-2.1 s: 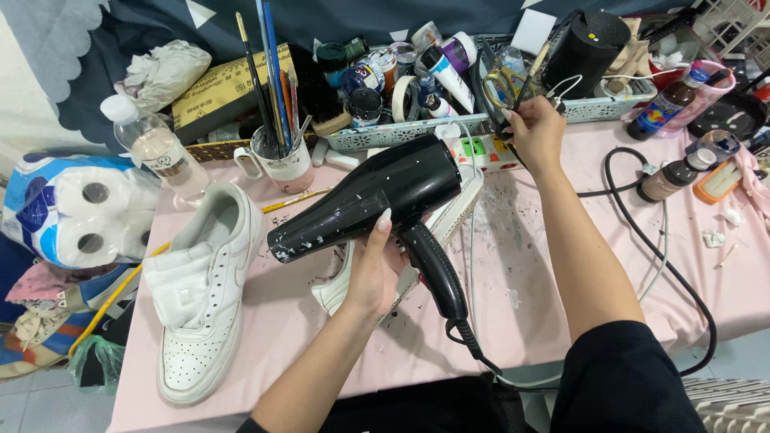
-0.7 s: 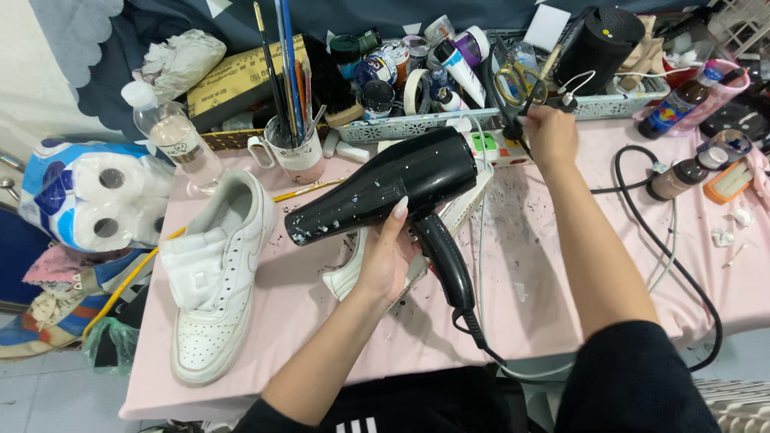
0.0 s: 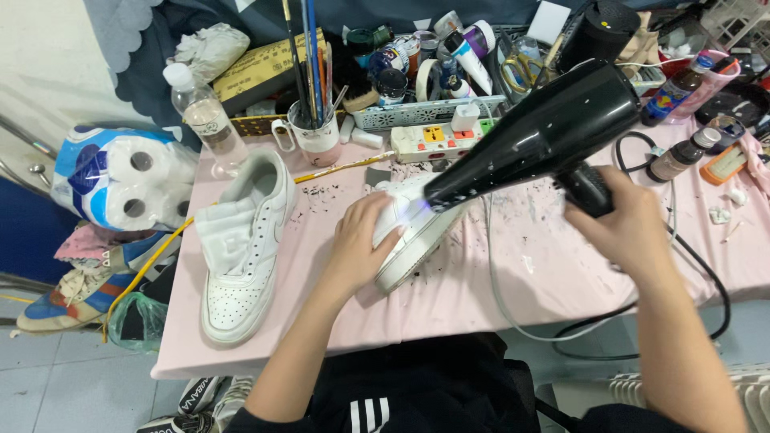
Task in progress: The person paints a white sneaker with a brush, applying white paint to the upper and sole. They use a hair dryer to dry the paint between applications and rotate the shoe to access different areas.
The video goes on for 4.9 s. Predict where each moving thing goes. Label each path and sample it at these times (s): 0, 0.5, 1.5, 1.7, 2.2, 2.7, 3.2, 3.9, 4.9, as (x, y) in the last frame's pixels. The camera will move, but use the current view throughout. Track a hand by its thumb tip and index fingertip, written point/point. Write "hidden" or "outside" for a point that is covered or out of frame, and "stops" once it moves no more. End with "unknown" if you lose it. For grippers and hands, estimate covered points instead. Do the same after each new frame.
black hair dryer: (553, 126) (554, 133) (616, 74) (624, 86) (589, 170) (585, 188) stops
white sneaker: (415, 223) (417, 214) (424, 206) (425, 215) (428, 218) (424, 218) (417, 227) (383, 214) (414, 232)
wooden shoe brush with black bristles: (353, 84) (353, 84) (353, 84) (353, 84) (353, 84) (353, 84) (355, 94) (494, 177) (458, 224)
left hand: (400, 232)/(387, 198) (401, 256)/(376, 197) (406, 271)/(423, 240) (398, 250)/(383, 205) (379, 235)/(375, 240) (396, 231)/(399, 223) (398, 238)/(404, 232) (449, 270)/(417, 182) (390, 234)/(383, 233)
right hand: (564, 208)/(578, 185) (592, 204)/(610, 175) (643, 157)/(670, 132) (638, 167)/(669, 148) (592, 228)/(604, 236) (484, 166)/(501, 130) (346, 108)/(374, 87) (593, 153)/(526, 120) (480, 233)/(495, 234)

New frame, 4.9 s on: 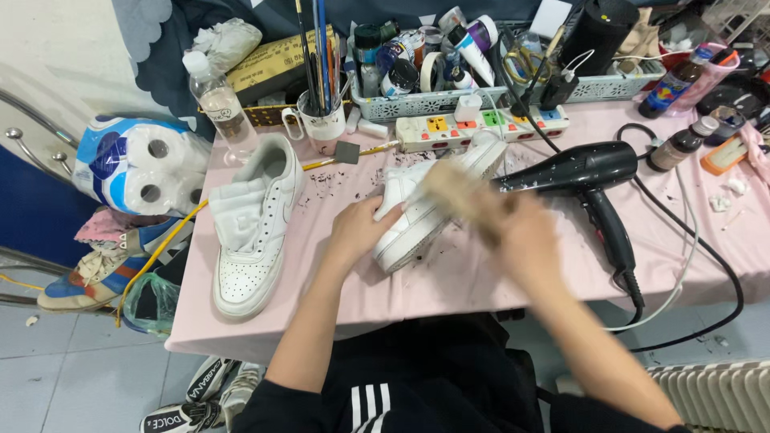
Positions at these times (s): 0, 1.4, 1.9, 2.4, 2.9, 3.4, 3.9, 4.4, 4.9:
white sneaker: (421, 207) (405, 103) (422, 113) (407, 156) (436, 187) (427, 172) (398, 159) (400, 177) (423, 182)
wooden shoe brush with black bristles: (463, 198) (494, 187) (463, 200) (513, 101) (533, 94) (490, 148) (510, 84) (394, 19) (405, 16)
left hand: (399, 210)/(392, 211) (387, 153)/(392, 145) (388, 155)/(405, 150) (355, 194)/(384, 191) (378, 227)/(374, 211) (407, 197)/(387, 199) (370, 200)/(348, 199) (366, 212)/(343, 210) (396, 218)/(375, 190)
right hand: (484, 208)/(498, 210) (474, 230)/(516, 189) (462, 225)/(486, 201) (499, 149)/(532, 102) (542, 143)/(549, 91) (503, 198)/(511, 149) (504, 132)/(528, 89) (428, 59)/(428, 20) (587, 218)/(611, 221)

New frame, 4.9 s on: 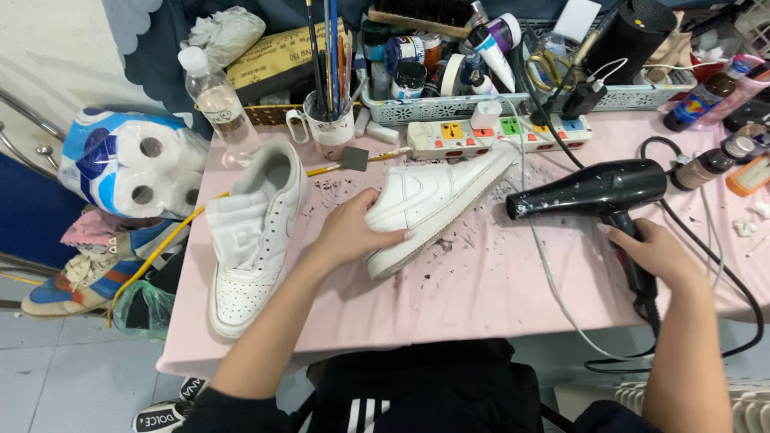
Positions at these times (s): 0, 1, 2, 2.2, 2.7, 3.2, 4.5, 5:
black hair dryer: (604, 189) (660, 104) (618, 171) (615, 175) stops
white sneaker: (439, 202) (438, 207) (438, 208) (439, 205) (418, 165) (399, 209) (403, 229) (399, 223)
small jar of white paint: (501, 159) (501, 159) (501, 159) (501, 159) (501, 159) (501, 159) (481, 164) (462, 187)
left hand: (407, 239)/(384, 205) (397, 224)/(384, 209) (393, 225)/(381, 217) (395, 234)/(382, 219) (392, 234)/(384, 211) (393, 245)/(399, 226) (392, 247)/(404, 241) (387, 243)/(402, 240)
right hand: (607, 235)/(632, 239) (664, 181)/(684, 139) (617, 218)/(638, 204) (622, 202)/(656, 184) (443, 182)/(459, 152) (430, 212)/(422, 183) (466, 174)/(504, 134) (452, 199)/(476, 144)

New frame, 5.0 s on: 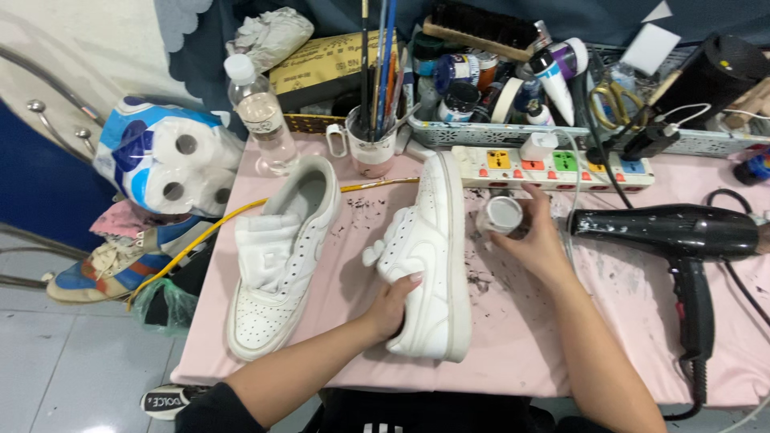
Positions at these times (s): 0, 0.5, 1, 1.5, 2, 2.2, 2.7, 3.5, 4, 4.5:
white sneaker: (430, 255) (431, 257) (428, 254) (429, 256) (426, 254) (429, 254) (428, 253) (419, 214) (451, 155) (451, 157)
thin silver paintbrush: (401, 123) (396, 126) (362, 97) (365, 111) (538, 166) (608, 189) (578, 215) (606, 209) (604, 202) (628, 214)
left hand: (415, 277)/(431, 272) (422, 275)/(433, 265) (422, 273)/(432, 260) (424, 272)/(434, 260) (415, 274)/(422, 258) (415, 273)/(424, 260) (414, 271)/(422, 260) (405, 248)/(416, 238) (439, 181)/(438, 171) (436, 188)/(438, 176)
right hand: (491, 236)/(526, 179) (404, 137)/(411, 117) (367, 67)/(376, 78) (381, 77)/(387, 89) (646, 156)/(628, 181) (604, 185)/(601, 197) (580, 211)/(586, 208) (617, 193)/(607, 204) (592, 198)/(592, 199) (625, 200)/(622, 210)

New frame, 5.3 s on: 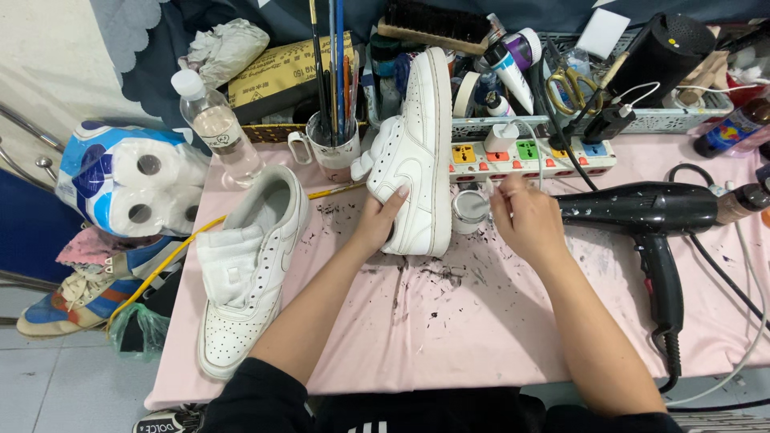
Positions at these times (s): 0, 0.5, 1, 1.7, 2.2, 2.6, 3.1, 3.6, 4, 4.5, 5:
thin silver paintbrush: (505, 197) (557, 220) (518, 249) (516, 243) (508, 239) (509, 237) (501, 239) (494, 241) (491, 269) (496, 270) (512, 251)
right hand: (494, 191)/(506, 194) (555, 205)/(557, 215) (502, 227)/(511, 237) (503, 221)/(510, 232) (499, 223)/(506, 233) (498, 219)/(506, 234) (488, 221)/(498, 231) (488, 225)/(492, 239) (480, 250)/(490, 266) (494, 259)/(500, 271) (504, 231)/(509, 244)

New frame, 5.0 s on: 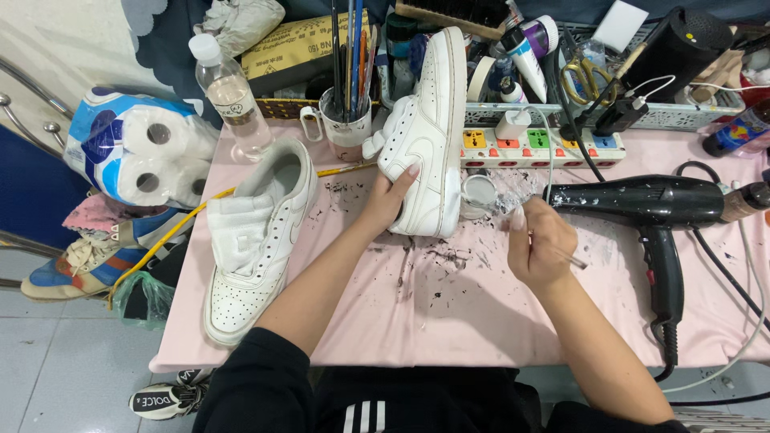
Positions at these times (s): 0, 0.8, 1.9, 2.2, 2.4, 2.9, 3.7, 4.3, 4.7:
thin silver paintbrush: (523, 232) (507, 263) (507, 159) (538, 142) (507, 171) (520, 156) (501, 226) (498, 272) (542, 255)
right hand: (517, 212)/(521, 225) (503, 244)/(509, 261) (476, 178)/(487, 190) (513, 147)/(515, 152) (493, 169)/(498, 175) (504, 164)/(505, 169) (485, 221)/(503, 226) (494, 257)/(507, 271) (543, 237)/(543, 237)

